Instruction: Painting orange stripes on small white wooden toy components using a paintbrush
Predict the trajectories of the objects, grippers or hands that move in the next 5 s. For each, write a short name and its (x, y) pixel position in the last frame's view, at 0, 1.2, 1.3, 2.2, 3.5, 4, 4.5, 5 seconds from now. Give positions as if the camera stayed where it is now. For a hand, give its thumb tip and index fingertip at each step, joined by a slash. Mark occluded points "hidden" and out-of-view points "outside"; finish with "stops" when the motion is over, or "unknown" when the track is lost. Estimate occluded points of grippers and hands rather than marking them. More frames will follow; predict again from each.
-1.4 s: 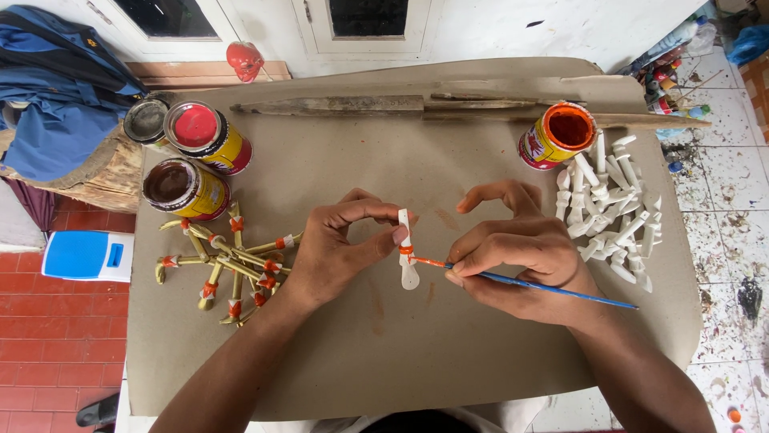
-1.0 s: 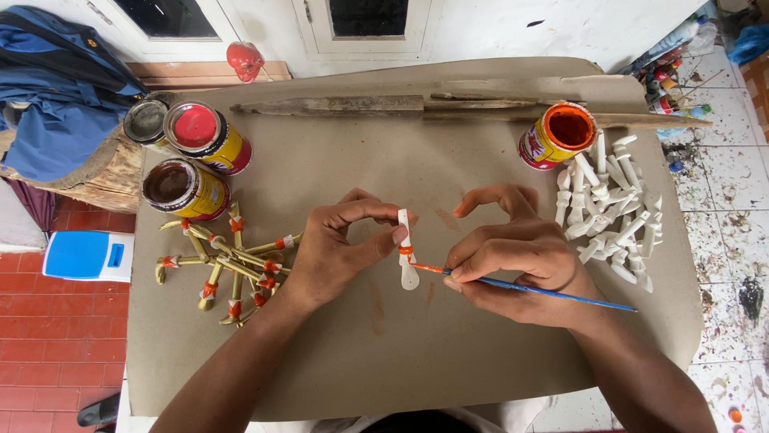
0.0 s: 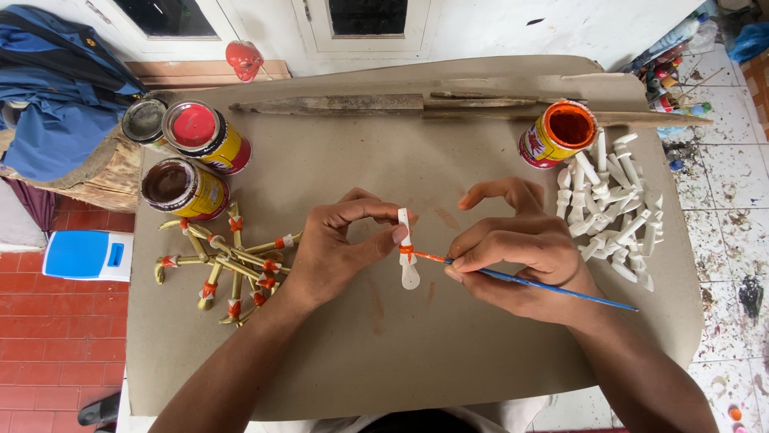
right hand: (450, 266)/(460, 272) (448, 272)/(461, 277) (445, 269)/(461, 274) (448, 273)/(460, 280) (440, 263)/(476, 276) (442, 262)/(476, 277) (442, 261)/(480, 276) (442, 260)/(482, 278)

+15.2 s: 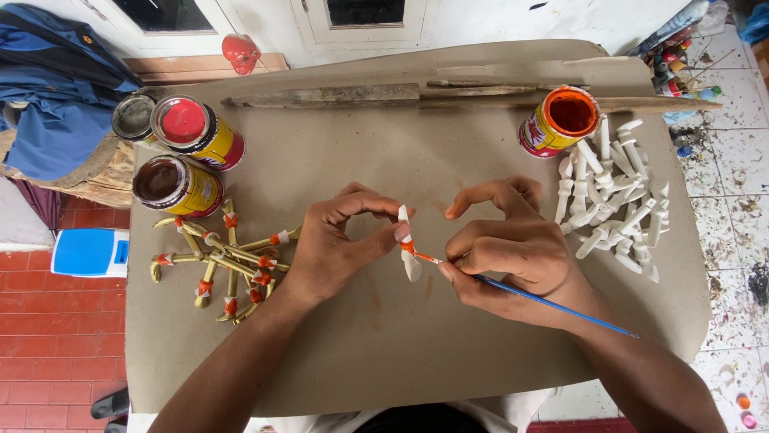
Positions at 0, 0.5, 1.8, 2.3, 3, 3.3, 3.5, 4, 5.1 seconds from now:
right hand: (441, 254)/(477, 277) (439, 258)/(475, 277) (439, 257)/(479, 276) (442, 255)/(481, 277) (444, 253)/(483, 275) (441, 256)/(481, 277) (442, 254)/(479, 275) (440, 257)/(482, 280) (440, 271)/(450, 275)

